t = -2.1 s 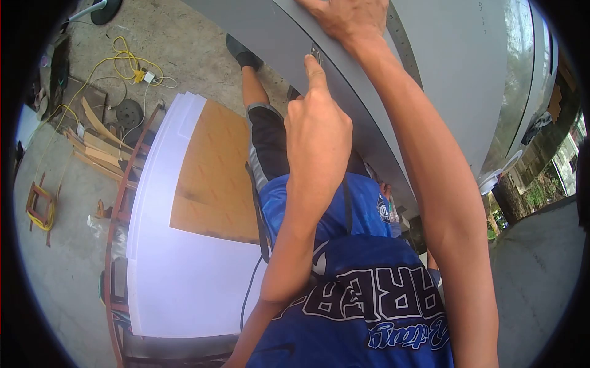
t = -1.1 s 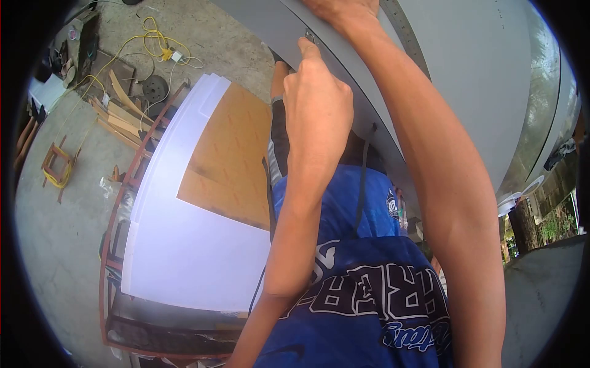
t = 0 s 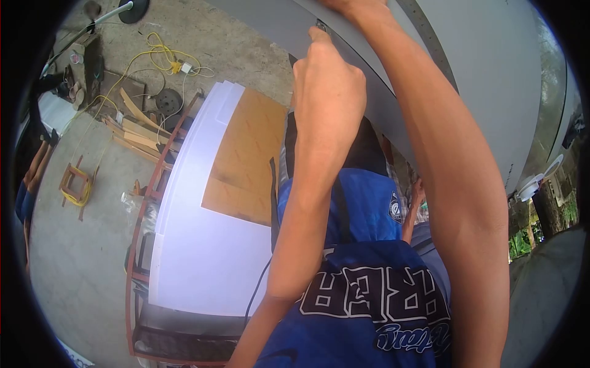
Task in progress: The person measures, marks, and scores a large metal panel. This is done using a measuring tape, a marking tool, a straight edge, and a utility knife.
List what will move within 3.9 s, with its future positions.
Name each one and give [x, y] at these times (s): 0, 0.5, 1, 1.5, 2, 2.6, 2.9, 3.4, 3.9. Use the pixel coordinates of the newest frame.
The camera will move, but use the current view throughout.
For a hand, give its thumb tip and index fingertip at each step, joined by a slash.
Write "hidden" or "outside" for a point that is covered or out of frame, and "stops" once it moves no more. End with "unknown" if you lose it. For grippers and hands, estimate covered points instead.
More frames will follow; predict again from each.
silver utility knife: [322, 28] [324, 40] [334, 50] [353, 69] [374, 87] [381, 96] [401, 110] [398, 107] [417, 164]
left hand: [337, 65]/[328, 47] [324, 61]/[308, 33] [339, 63]/[329, 46] [348, 76]/[348, 70] [371, 83]/[376, 85] [385, 94]/[373, 81] [404, 111]/[398, 104] [401, 106]/[400, 103] [427, 169]/[417, 148]
right hand: outside outside [523, 124]/[534, 122] [522, 123]/[537, 127] [521, 118]/[537, 122] [531, 125]/[538, 128] [523, 119]/[534, 122] [530, 124]/[534, 126] [517, 138]/[523, 141]

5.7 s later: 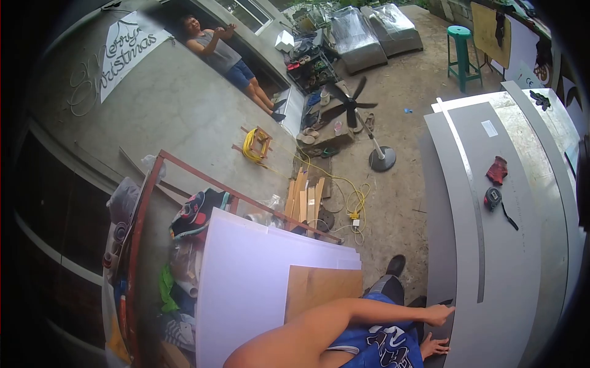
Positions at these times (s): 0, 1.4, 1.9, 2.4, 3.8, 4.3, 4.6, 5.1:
long gray panel strip: [441, 276] [441, 276] [442, 238] [444, 190] stops
left hand: [442, 319]/[450, 311] [448, 191]/[448, 193] [439, 160]/[439, 162] [436, 150]/[435, 150] [405, 173]/[408, 167] [402, 176]/[402, 176] [389, 179]/[387, 178] [392, 179]/[391, 178]
right hand: outside/[474, 367] [460, 232]/[470, 219] [426, 205]/[441, 213] [397, 241]/[401, 253] [401, 241]/[396, 244] stops

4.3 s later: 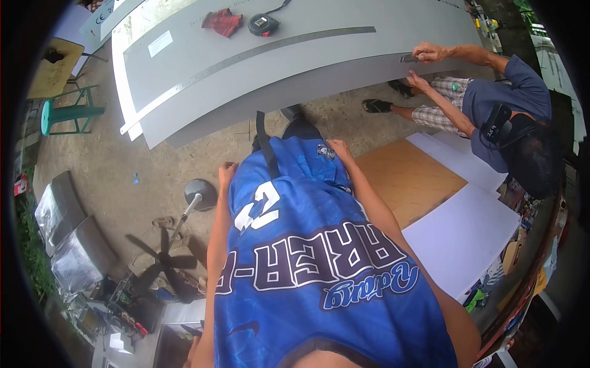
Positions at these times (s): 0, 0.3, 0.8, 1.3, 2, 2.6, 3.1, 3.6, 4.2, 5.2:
long steel ruler: [230, 61] [230, 61] [230, 61] [230, 61] [230, 61] [230, 61] [236, 61] [219, 82] [220, 100] [248, 50]
left hand: [236, 164]/[233, 164] [242, 181]/[240, 182] [241, 175]/[238, 177] [243, 172]/[241, 173] [249, 177]/[247, 179] [248, 165]/[247, 166] [259, 173]/[259, 175] [253, 140]/[251, 143] [241, 145]/[238, 145] [196, 110]/[198, 107]
right hand: [326, 139]/[328, 145] [325, 140]/[328, 144] [324, 140]/[327, 143] [325, 140]/[327, 144] [326, 138]/[328, 138] [315, 54]/[307, 47] [301, 50]/[303, 37] [311, 70]/[304, 57] [331, 102]/[326, 99] [300, 53]/[299, 42]

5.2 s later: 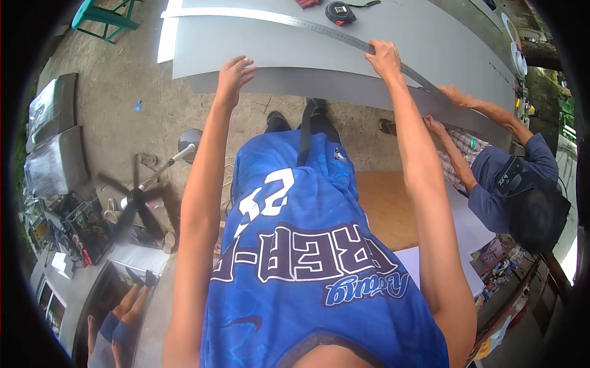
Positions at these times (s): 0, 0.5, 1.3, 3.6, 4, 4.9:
long steel ruler: [318, 29] [356, 35] stops
long gray panel strip: [346, 86] [346, 86] [359, 78] [396, 108] stops
left hand: [246, 59]/[246, 57] [240, 138]/[239, 139] [276, 24]/[258, 13] unknown
right hand: [366, 55]/[370, 45] [337, 105]/[346, 93] [364, 80]/[366, 76] unknown

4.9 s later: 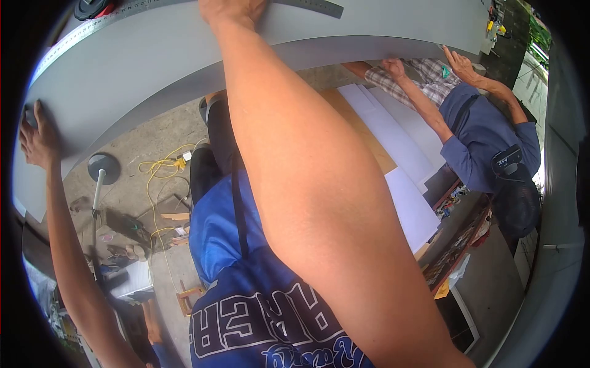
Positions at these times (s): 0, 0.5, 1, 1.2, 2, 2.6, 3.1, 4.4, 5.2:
long gray panel strip: [295, 52] [295, 52] [295, 52] [295, 52] [295, 52] [295, 52] [295, 52] [295, 52] [273, 70]

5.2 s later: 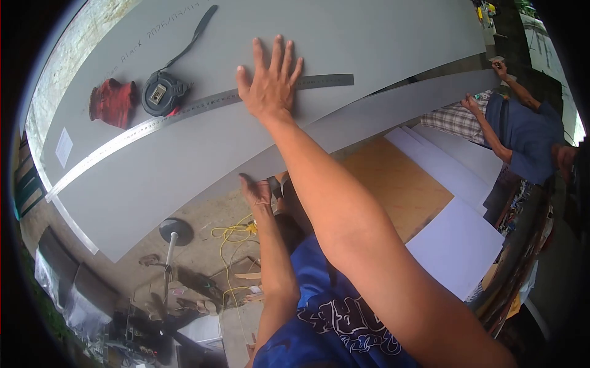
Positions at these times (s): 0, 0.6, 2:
long gray panel strip: [318, 140] [294, 164] [293, 166]
left hand: [239, 176]/[243, 162] [253, 202]/[252, 192] [256, 209]/[245, 204]

